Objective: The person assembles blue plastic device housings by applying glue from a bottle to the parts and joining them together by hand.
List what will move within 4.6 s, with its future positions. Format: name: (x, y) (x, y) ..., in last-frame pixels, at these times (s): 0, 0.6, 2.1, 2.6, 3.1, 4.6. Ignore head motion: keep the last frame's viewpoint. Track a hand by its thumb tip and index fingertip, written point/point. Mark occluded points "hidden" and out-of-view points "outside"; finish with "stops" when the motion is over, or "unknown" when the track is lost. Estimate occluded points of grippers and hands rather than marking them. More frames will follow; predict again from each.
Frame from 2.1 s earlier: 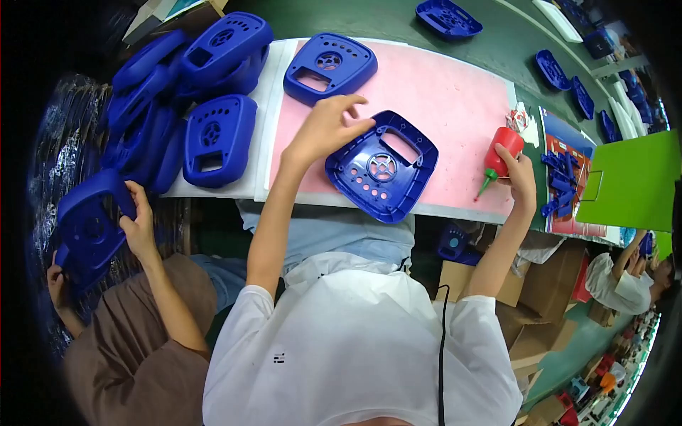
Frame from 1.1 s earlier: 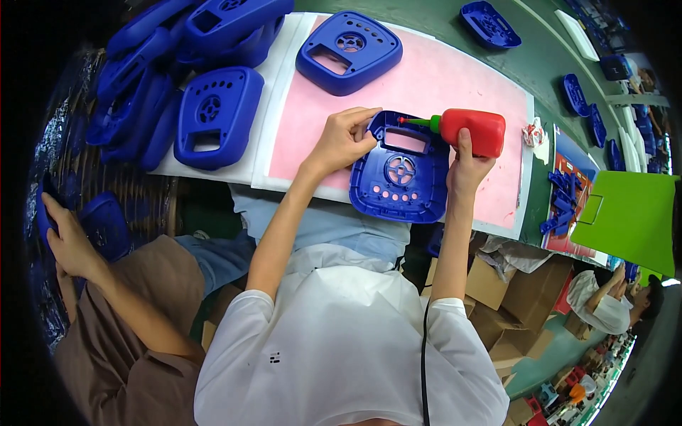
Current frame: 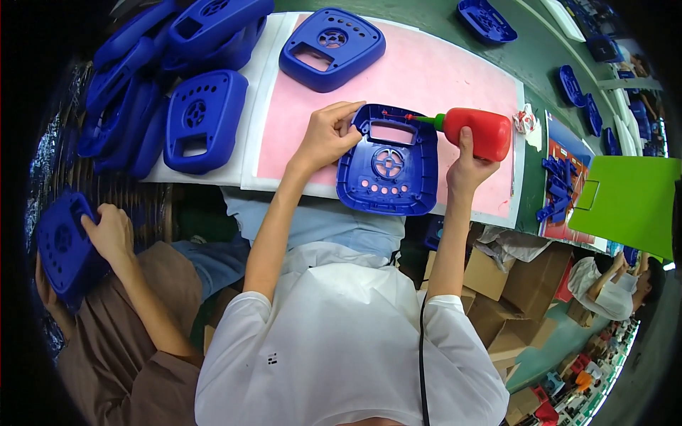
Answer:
red glue bottle with green nozzle: (474, 132) (497, 138) (500, 167) stops
blue plastic housing shell: (388, 162) (393, 163) (404, 163) (386, 162) (377, 161) outside
small blue plastic handle piece: hidden hidden (545, 175) (435, 97) (383, 113) hidden
left hand: (352, 130)/(366, 103) (351, 131)/(363, 103) (352, 124)/(359, 105) (363, 126)/(369, 108) (360, 126)/(366, 108) (332, 108)/(341, 117)
right hand: (463, 126)/(481, 122) (499, 130)/(487, 124) (542, 171)/(542, 162) (435, 114)/(435, 89) (398, 127)/(380, 99) (353, 83)/(358, 62)

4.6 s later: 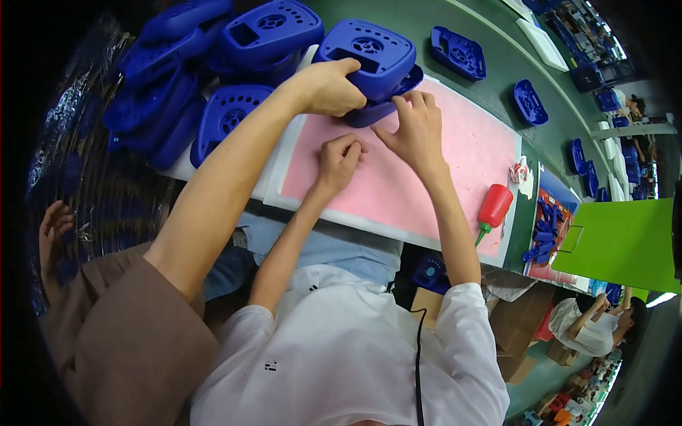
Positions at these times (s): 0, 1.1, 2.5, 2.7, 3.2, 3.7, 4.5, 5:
red glue bottle with green nozzle: (494, 208) (494, 208) (510, 188) (483, 178) (472, 179) (466, 182) (481, 189) (488, 188)
blue plastic housing shell: (365, 53) (368, 43) (408, 207) stops
left hand: (357, 143)/(363, 153) (354, 141)/(361, 150) (384, 173)/(388, 161) stops
right hand: (379, 125)/(387, 106) (400, 80)/(382, 60) (522, 187)/(503, 177) (491, 177)/(489, 167) (476, 175)/(479, 169) (464, 178)/(472, 173) (479, 184)/(490, 181) (492, 179)/(491, 176)

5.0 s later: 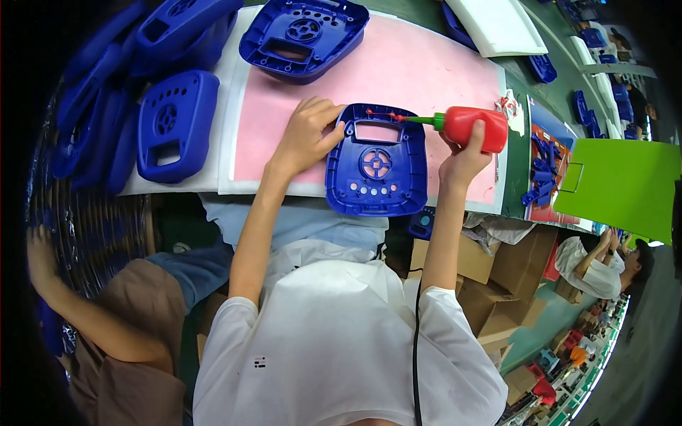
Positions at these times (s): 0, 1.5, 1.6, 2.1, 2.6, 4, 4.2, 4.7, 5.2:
red glue bottle with green nozzle: (473, 128) (489, 149) stops
blue plastic housing shell: (375, 162) (433, 155) (413, 153) (364, 160) (359, 160) outside stops
blue plastic housing shell: hidden hidden hidden hidden hidden (318, 17) (328, 10) (394, 132) (372, 146)
small blue plastic handle piece: hidden hidden hidden (414, 101) (358, 111) hidden hidden hidden hidden
left hand: (344, 126)/(347, 114) (349, 124)/(351, 110) (339, 127)/(340, 113) (343, 128)/(346, 111) (346, 128)/(350, 110) (333, 110)/(338, 114) (336, 110)/(341, 114) (340, 115)/(339, 84) (334, 120)/(344, 91)
right hand: (476, 118)/(475, 114) (543, 142)/(542, 150) (544, 127)/(541, 130) (416, 115)/(414, 84) (370, 123)/(360, 94) (358, 63)/(336, 29) (376, 47)/(362, 17) (447, 160)/(435, 161) (486, 134)/(488, 154)

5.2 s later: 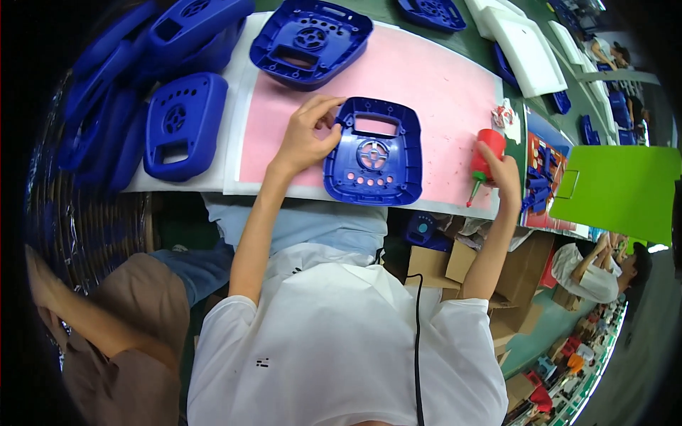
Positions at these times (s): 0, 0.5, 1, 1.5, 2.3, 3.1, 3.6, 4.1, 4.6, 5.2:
red glue bottle with green nozzle: (488, 153) (445, 114) (441, 119) (462, 126) (479, 127) (481, 149) stops
blue plastic housing shell: (373, 152) (369, 152) (368, 151) (370, 150) (378, 153) (378, 154) (374, 151) (370, 154) (370, 151) (425, 39)
small blue plastic handle piece: hidden hidden hidden hidden hidden hidden (560, 152) (366, 105) (365, 105) (440, 68)
left hand: (337, 127)/(347, 99) (338, 128)/(346, 101) (337, 128)/(345, 101) (336, 127)/(346, 100) (327, 125)/(337, 98) (324, 124)/(335, 97) (330, 126)/(339, 98) (336, 128)/(345, 99) (336, 126)/(346, 99) (328, 111)/(337, 117)
right hand: (483, 142)/(484, 161) (442, 110)/(449, 102) (430, 115)/(449, 106) (453, 118)/(470, 113) (491, 119)/(472, 113) (537, 179)/(543, 186) (542, 153)/(549, 148) (381, 115)/(375, 99) (382, 117)/(373, 102) (449, 68)/(453, 76)

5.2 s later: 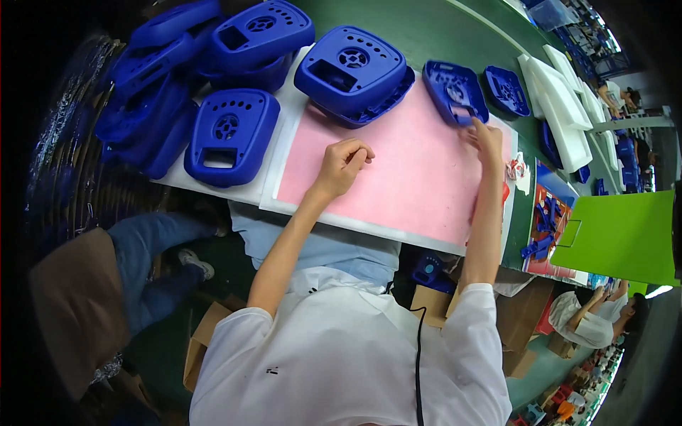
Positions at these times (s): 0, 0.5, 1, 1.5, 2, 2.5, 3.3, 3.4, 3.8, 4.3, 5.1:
red glue bottle with green nozzle: (505, 193) (505, 193) (505, 193) (505, 193) (505, 188) (466, 177) (462, 182) (474, 187) (477, 190) (468, 188) (480, 200)
blue plastic housing shell: (455, 93) (499, 97) stops
blue plastic housing shell: (351, 67) (348, 59) (477, 123) (401, 209) (397, 206) (396, 207) (394, 207) (396, 207) (394, 207) (395, 207) (387, 205)
left hand: (366, 150)/(373, 156) (365, 150)/(368, 157) (358, 148)/(363, 155) (376, 170)/(382, 156) (376, 167)/(380, 155) (377, 169)/(382, 157) (376, 167)/(382, 155) (376, 166)/(383, 155) (375, 166)/(382, 155) (374, 165)/(381, 154) (366, 160)/(373, 151)
right hand: (472, 121)/(475, 129) (333, 102)/(344, 79) (553, 155)/(545, 124) (444, 161)/(450, 157) (510, 185)/(497, 183) (461, 172)/(470, 166) (450, 178)/(471, 172) (462, 182)/(483, 178) (464, 185)/(489, 181) (448, 182)/(471, 177) (472, 188)/(478, 197)

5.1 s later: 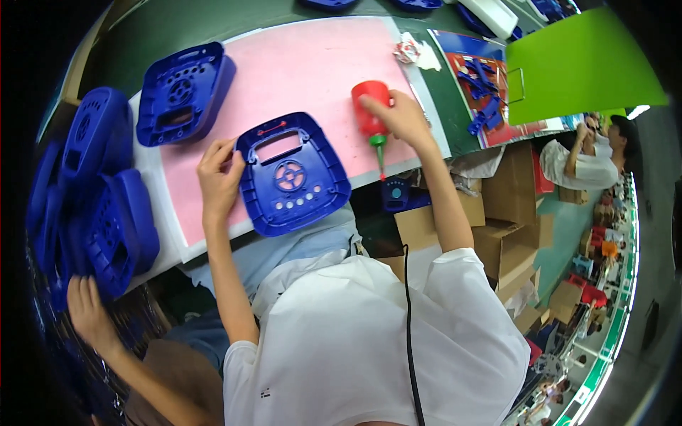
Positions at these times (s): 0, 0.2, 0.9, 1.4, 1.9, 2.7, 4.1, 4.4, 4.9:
blue plastic housing shell: (291, 175) (292, 175) (278, 179) (278, 181) (275, 181) (316, 59) outside outside hidden
blue plastic housing shell: (181, 92) (181, 92) (181, 92) (181, 92) (181, 92) (181, 92) (317, 164) (348, 196) (298, 196)
small blue plastic handle piece: hidden hidden (477, 108) (262, 134) (259, 136) (360, 71) hidden hidden hidden
left hand: (238, 154)/(238, 140) (237, 154)/(238, 141) (246, 154)/(245, 140) (250, 153)/(249, 137) (250, 153)/(249, 137) (217, 146)/(232, 147) (216, 153)/(221, 151) (290, 160)/(269, 140) (265, 163)/(261, 155)
right hand: (361, 101)/(381, 104) (397, 94)/(410, 109) (474, 101)/(470, 92) (281, 137)/(262, 118) (277, 135)/(259, 122) (349, 60)/(362, 53) (334, 64)/(330, 51) (380, 105)/(412, 108) (366, 105)/(386, 109)

